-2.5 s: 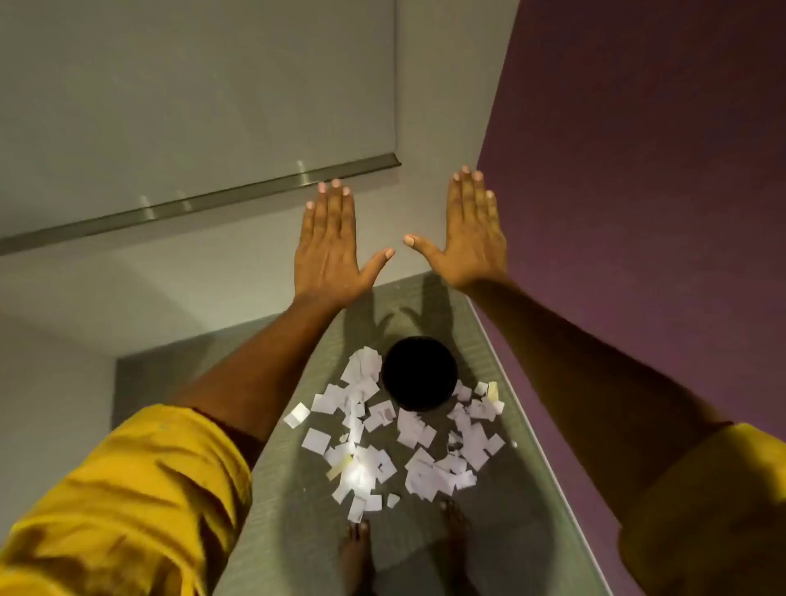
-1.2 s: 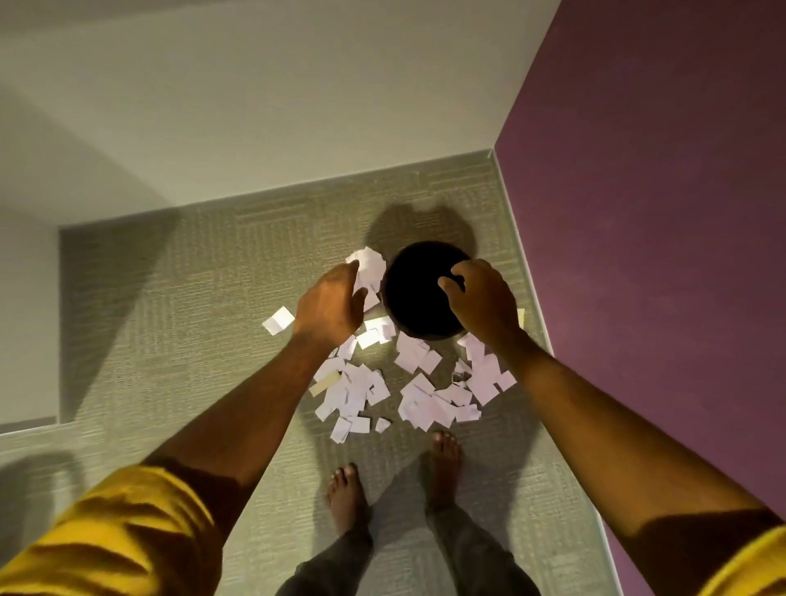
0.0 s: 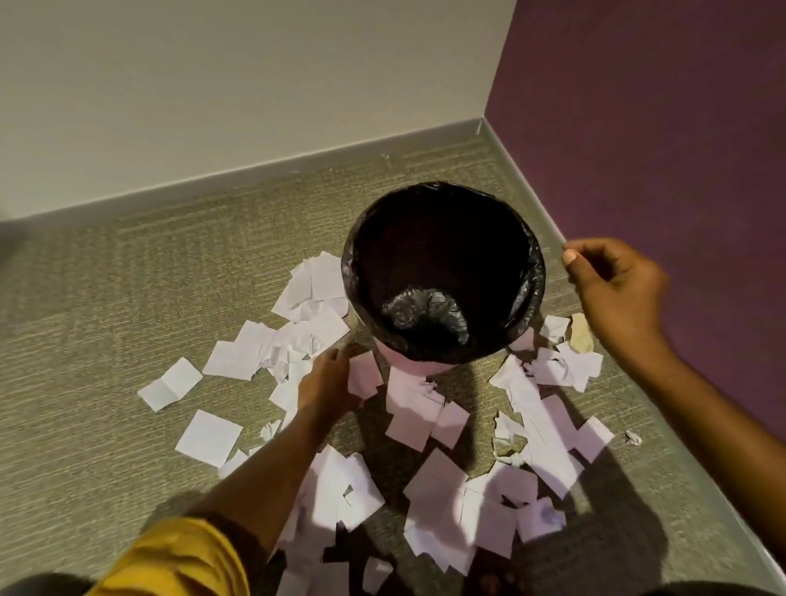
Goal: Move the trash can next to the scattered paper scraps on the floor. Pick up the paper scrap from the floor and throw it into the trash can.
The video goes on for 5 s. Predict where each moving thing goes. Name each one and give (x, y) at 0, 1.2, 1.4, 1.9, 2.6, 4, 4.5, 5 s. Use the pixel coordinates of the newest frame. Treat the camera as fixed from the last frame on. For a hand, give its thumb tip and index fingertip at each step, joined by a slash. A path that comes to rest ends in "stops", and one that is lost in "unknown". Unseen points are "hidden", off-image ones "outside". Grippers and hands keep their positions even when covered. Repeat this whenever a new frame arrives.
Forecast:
bunch of white paper scraps: (426, 418) (414, 414) (413, 411) (434, 412) (444, 240) (413, 292) stops
left hand: (361, 407)/(350, 348) (417, 422)/(391, 398) (414, 447)/(398, 404) (432, 434)/(412, 407) (432, 254)/(423, 244) (531, 419)/(532, 375) (502, 405)/(509, 402) (514, 388)/(517, 396)
right hand: (569, 251)/(565, 245) (432, 409)/(443, 408) (423, 435)/(430, 408) (443, 425)/(454, 426) (461, 249)/(467, 237) (533, 434)/(560, 409) (526, 439)/(561, 410) (551, 414)/(562, 405)

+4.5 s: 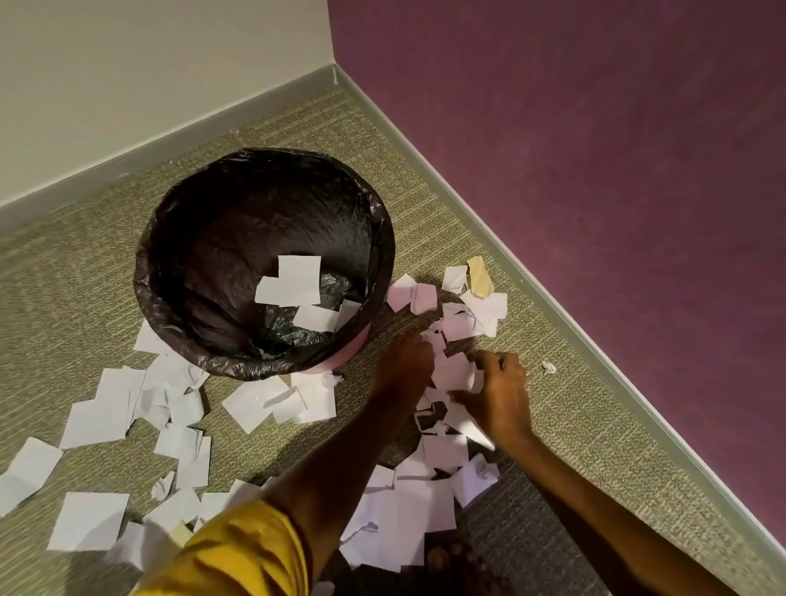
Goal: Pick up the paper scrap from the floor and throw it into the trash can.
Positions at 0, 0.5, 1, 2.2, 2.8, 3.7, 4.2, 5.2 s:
bunch of white paper pieces: (454, 372) (459, 362) (497, 227) (296, 320) stops
bunch of creased white paper scraps: (475, 315) (475, 315) (475, 315) (475, 315) (475, 315) (458, 323) (447, 331) (506, 264)
left hand: (419, 374)/(424, 370) (419, 357)/(423, 364) (484, 264)/(480, 263) (466, 306)/(467, 302) (434, 339)/(433, 299) (427, 335)/(422, 335) (443, 347)/(437, 337) (486, 290)/(489, 269)
right hand: (449, 402)/(477, 362) (464, 371)/(474, 358) (496, 239)/(506, 219) (472, 268)/(469, 257) (466, 345)/(458, 293) (452, 342)/(483, 296) (463, 337)/(451, 321) (510, 264)/(506, 239)

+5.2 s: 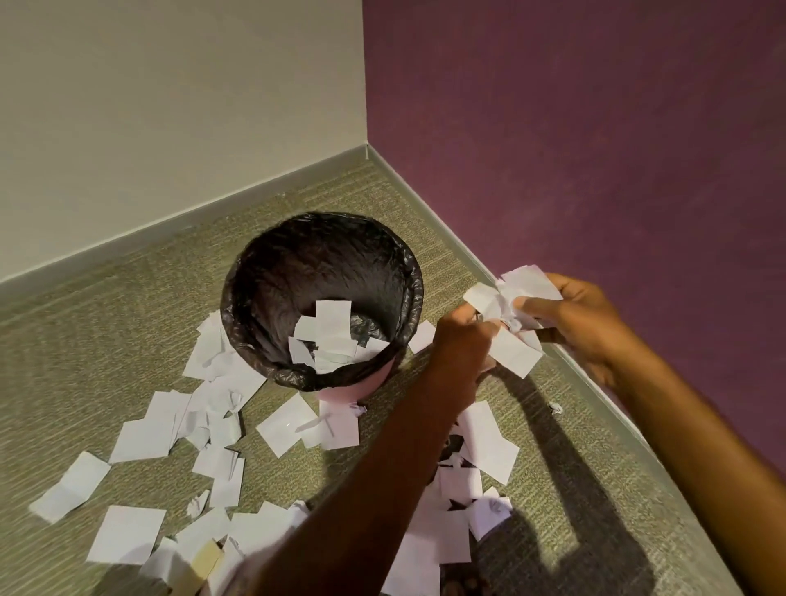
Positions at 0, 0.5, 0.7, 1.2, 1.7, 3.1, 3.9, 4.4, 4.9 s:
bunch of creased white paper scraps: (513, 307) (346, 265) (313, 309) (346, 338) (346, 338) (346, 338) (346, 338) (346, 338) hidden
crumpled yellow paper scrap: (485, 311) (485, 311) (485, 311) (485, 311) (485, 311) (472, 310) (490, 321) (444, 238) (336, 294)
small white paper scrap: (421, 335) (421, 335) (421, 335) (421, 335) (421, 335) (457, 319) (474, 317) (394, 252) (288, 300)
left hand: (497, 326)/(499, 310) (329, 254)/(354, 255) (274, 249)/(312, 277) (327, 254)/(362, 268) (478, 361)/(478, 373) (454, 328)/(453, 322) (496, 329)/(491, 321) (396, 272)/(413, 249) (312, 306)/(327, 300)
right hand: (516, 306)/(512, 286) (357, 258)/(348, 237) (318, 284)/(314, 267) (397, 259)/(394, 244) (480, 367)/(482, 353) (476, 326)/(479, 320) (493, 315)/(493, 305) (452, 230)/(435, 204) (315, 293)/(309, 262)

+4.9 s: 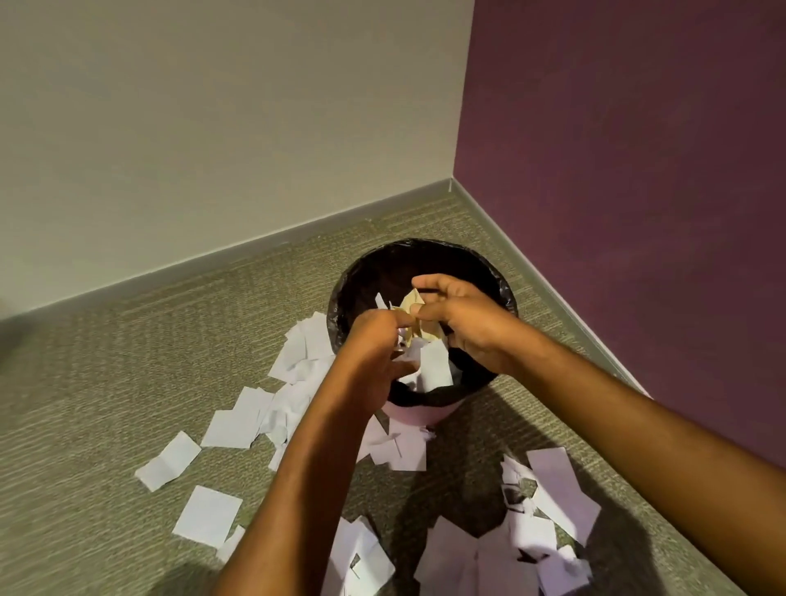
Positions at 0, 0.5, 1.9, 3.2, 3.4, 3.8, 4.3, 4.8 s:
crumpled yellow paper scrap: (420, 317) (422, 357) stops
long white paper piece: (564, 493) (564, 493) (564, 493) (546, 474) (540, 474) (546, 457) (618, 408) (525, 270)
crumpled white paper scraps: (517, 483) (517, 483) (517, 483) (526, 498) (521, 491) (507, 469) (576, 397) (487, 277)
left hand: (413, 326)/(424, 322) (410, 294)/(414, 299) (513, 477)/(520, 473) (521, 501)/(521, 483) (521, 497)/(519, 481) (508, 479)/(507, 479) (588, 406)/(577, 399) (504, 294)/(503, 275)
right hand: (414, 313)/(409, 284) (437, 309)/(430, 287) (624, 494)/(608, 475) (544, 511)/(575, 477) (538, 507)/(571, 487) (570, 508)/(565, 490) (621, 420)/(617, 398) (524, 300)/(518, 274)

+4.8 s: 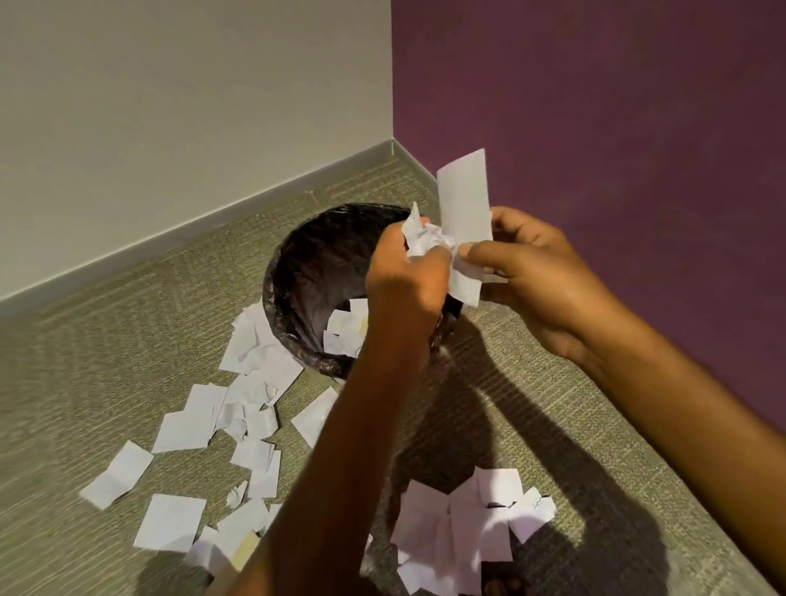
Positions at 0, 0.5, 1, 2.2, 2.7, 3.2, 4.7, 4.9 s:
long white paper piece: (465, 225) (427, 280) (398, 323) stops
crumpled white paper scraps: (424, 235) (375, 331) hidden hidden hidden hidden hidden hidden
bunch of flat white paper pieces: (461, 522) (461, 522) (461, 522) (455, 531) (456, 515) (482, 426) (342, 342) (342, 342)
left hand: (443, 251)/(440, 231) (367, 290)/(341, 264) (444, 335)/(470, 359) (437, 538)/(430, 499) (442, 519)/(441, 502) (443, 435)/(439, 440) (322, 273)/(311, 267) (317, 297)/(331, 306)
right hand: (462, 254)/(454, 228) (385, 281)/(370, 260) (481, 317)/(471, 305) (480, 571)/(463, 494) (472, 502)/(476, 485) (494, 418)/(503, 400) (383, 252)/(388, 234) (412, 268)/(415, 250)

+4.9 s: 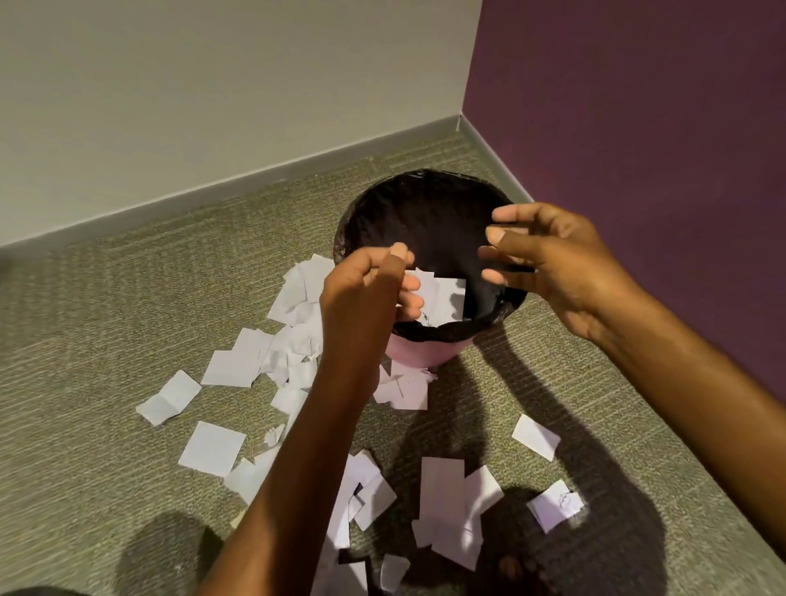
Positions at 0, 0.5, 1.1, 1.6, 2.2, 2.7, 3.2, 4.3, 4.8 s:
bunch of overlapping white paper slips: (445, 510) (445, 510) (445, 510) (457, 520) (448, 500) (515, 423) (493, 284) (417, 290) (417, 290)
small white paper squares: (554, 505) (554, 505) (548, 511) (548, 473) (530, 436) (583, 414) (560, 266) hidden hidden
left hand: (396, 252)/(406, 264) (486, 384)/(486, 402) (460, 524)/(464, 452) (447, 542)/(456, 460) (443, 484)/(447, 458) (510, 407)/(506, 405) (491, 259)/(496, 270) (501, 463)/(499, 456) (469, 550)/(473, 503)
right hand: (492, 238)/(496, 221) (539, 388)/(541, 370) (554, 530)/(537, 493) (553, 496)/(545, 463) (534, 462)/(532, 419) (559, 414)/(553, 401) (529, 276)/(525, 249) (551, 407)/(547, 393) (559, 539)/(545, 508)

